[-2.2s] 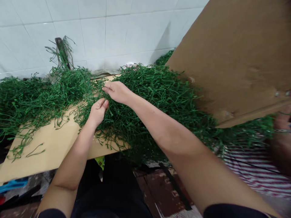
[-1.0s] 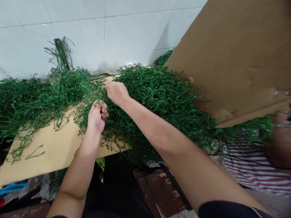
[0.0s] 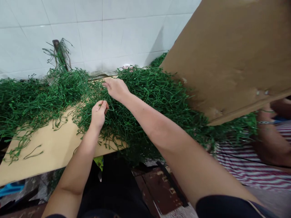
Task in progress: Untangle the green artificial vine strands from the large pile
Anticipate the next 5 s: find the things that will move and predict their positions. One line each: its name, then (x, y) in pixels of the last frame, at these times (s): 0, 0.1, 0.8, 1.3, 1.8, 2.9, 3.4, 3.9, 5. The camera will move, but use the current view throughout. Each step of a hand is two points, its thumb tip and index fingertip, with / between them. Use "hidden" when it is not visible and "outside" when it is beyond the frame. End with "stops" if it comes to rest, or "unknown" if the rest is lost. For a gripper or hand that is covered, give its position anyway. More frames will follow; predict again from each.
forked green vine strand: hidden hidden hidden hidden hidden hidden (111, 98) (124, 57) (110, 89)
small bunch of green vine strands: hidden hidden hidden hidden hidden (96, 93) (98, 100) (127, 129) hidden
left hand: (107, 99)/(107, 108) (106, 100)/(106, 111) (100, 96)/(92, 88) (104, 93)/(103, 92) (104, 98)/(102, 90) (92, 96)/(94, 100) (95, 103)/(96, 105) (112, 125)/(104, 138) (98, 106)/(96, 115)
right hand: (102, 84)/(104, 88) (105, 82)/(105, 86) (108, 72)/(114, 84) (110, 89)/(110, 82) (109, 90)/(105, 89) (104, 96)/(108, 100) (108, 99)/(112, 102) (127, 65)/(124, 68) (102, 93)/(110, 94)

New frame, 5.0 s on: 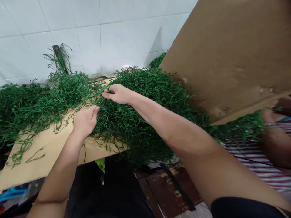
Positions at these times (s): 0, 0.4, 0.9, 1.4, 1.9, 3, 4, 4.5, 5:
forked green vine strand: (109, 91) (117, 82) (113, 86) (115, 69) (115, 89) (117, 99) (114, 124) (113, 107) (112, 93)
green vine strand: hidden hidden (99, 97) (124, 127) hidden hidden hidden hidden hidden
left hand: (97, 108)/(97, 117) (95, 109)/(93, 100) (100, 94)/(101, 103) (108, 123)/(103, 138) (96, 109)/(97, 122) (75, 90)/(76, 97) (75, 83)/(80, 91) (107, 101)/(104, 90) (98, 86)/(103, 92)
right hand: (102, 95)/(109, 97) (107, 88)/(115, 88) (106, 89)/(112, 98) (119, 72)/(117, 75) (97, 93)/(101, 102) (104, 108)/(114, 109) (100, 114)/(104, 124) unknown

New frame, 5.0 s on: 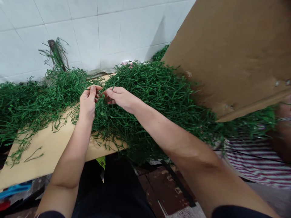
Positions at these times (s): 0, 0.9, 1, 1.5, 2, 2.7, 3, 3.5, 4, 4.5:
forked green vine strand: (110, 90) (117, 90) (115, 87) (116, 93) (144, 57) (111, 69) (129, 50) (103, 77) (105, 70) (123, 45)
right hand: (103, 91)/(104, 97) (108, 98)/(111, 107) (109, 93)/(111, 103) (109, 92)/(113, 100) (134, 66)/(129, 76) (109, 81)/(114, 90) (126, 64)/(124, 73) (105, 88)/(108, 94) (101, 81)/(103, 89) (114, 55)/(115, 70)

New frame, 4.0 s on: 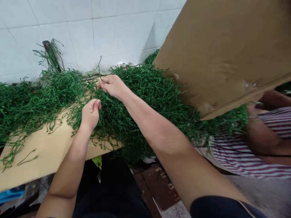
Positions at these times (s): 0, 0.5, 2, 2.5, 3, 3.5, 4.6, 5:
forked green vine strand: (100, 71) (116, 49) (111, 95) (106, 102) (123, 95) (125, 96) (112, 58) hidden
left hand: (98, 100)/(98, 111) (97, 106)/(95, 103) (104, 107)/(102, 109) (102, 108)/(101, 112) (100, 107)/(100, 110) (106, 103)/(105, 106) (107, 129)/(106, 136) (99, 131)/(98, 118)
right hand: (96, 82)/(98, 90) (108, 58)/(109, 72) (93, 102)/(102, 103) (90, 104)/(100, 106) (101, 86)/(109, 95) (104, 88)/(108, 97) (99, 63)/(100, 70) (25, 160)/(26, 148)

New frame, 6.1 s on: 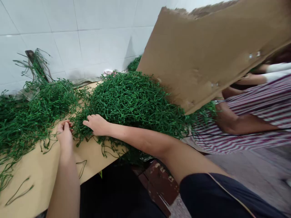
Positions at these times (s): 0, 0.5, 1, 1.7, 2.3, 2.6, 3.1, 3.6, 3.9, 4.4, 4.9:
dense clump of green vines: (86, 124) (118, 52) (133, 70) hidden hidden hidden hidden hidden hidden hidden hidden
loose tangle of green vine strands: hidden hidden hidden hidden hidden hidden hidden (54, 81) (24, 50) (48, 114) (84, 122)
left hand: (66, 122)/(67, 122) (70, 124)/(71, 123) (85, 124)/(88, 122) (60, 127)/(63, 124) (75, 126)/(78, 124) (78, 127)/(80, 124) (78, 127)/(81, 125) (78, 127)/(82, 125) (76, 126)/(78, 122) (74, 123)/(77, 120) (91, 133)/(91, 134)
right hand: (93, 130)/(85, 124) (128, 62)/(125, 45) (132, 84)/(142, 64) (70, 147)/(71, 134) (104, 110)/(100, 110) (128, 84)/(130, 83) (77, 98)/(71, 89) (52, 72)/(59, 78) (23, 36)/(25, 44) (59, 122)/(50, 126) (94, 126)/(93, 122)

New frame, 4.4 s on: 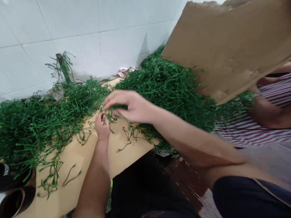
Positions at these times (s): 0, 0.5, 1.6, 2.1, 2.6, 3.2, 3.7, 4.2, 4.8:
loose tangle of green vine strands: (104, 102) (122, 113) hidden hidden hidden hidden hidden hidden hidden
short green vine strand: hidden hidden (125, 126) (135, 129) (128, 126) hidden hidden hidden hidden
short green vine strand: hidden hidden hidden hidden hidden hidden (144, 111) (147, 115) (161, 119)
left hand: (104, 116)/(106, 114) (127, 124)/(125, 126) (129, 130)/(133, 139) (139, 137)/(139, 148) (133, 130)/(132, 135) (154, 147)/(154, 160) (136, 122)/(128, 116) (144, 124)/(145, 127) (145, 120)/(142, 118)
right hand: (113, 109)/(107, 113) (133, 116)/(130, 113) (118, 112)/(122, 115) (123, 95)/(127, 98) (129, 122)/(132, 125) (148, 99)/(144, 104) (148, 109)/(141, 111) (151, 110)/(148, 117) (155, 109)/(152, 117)

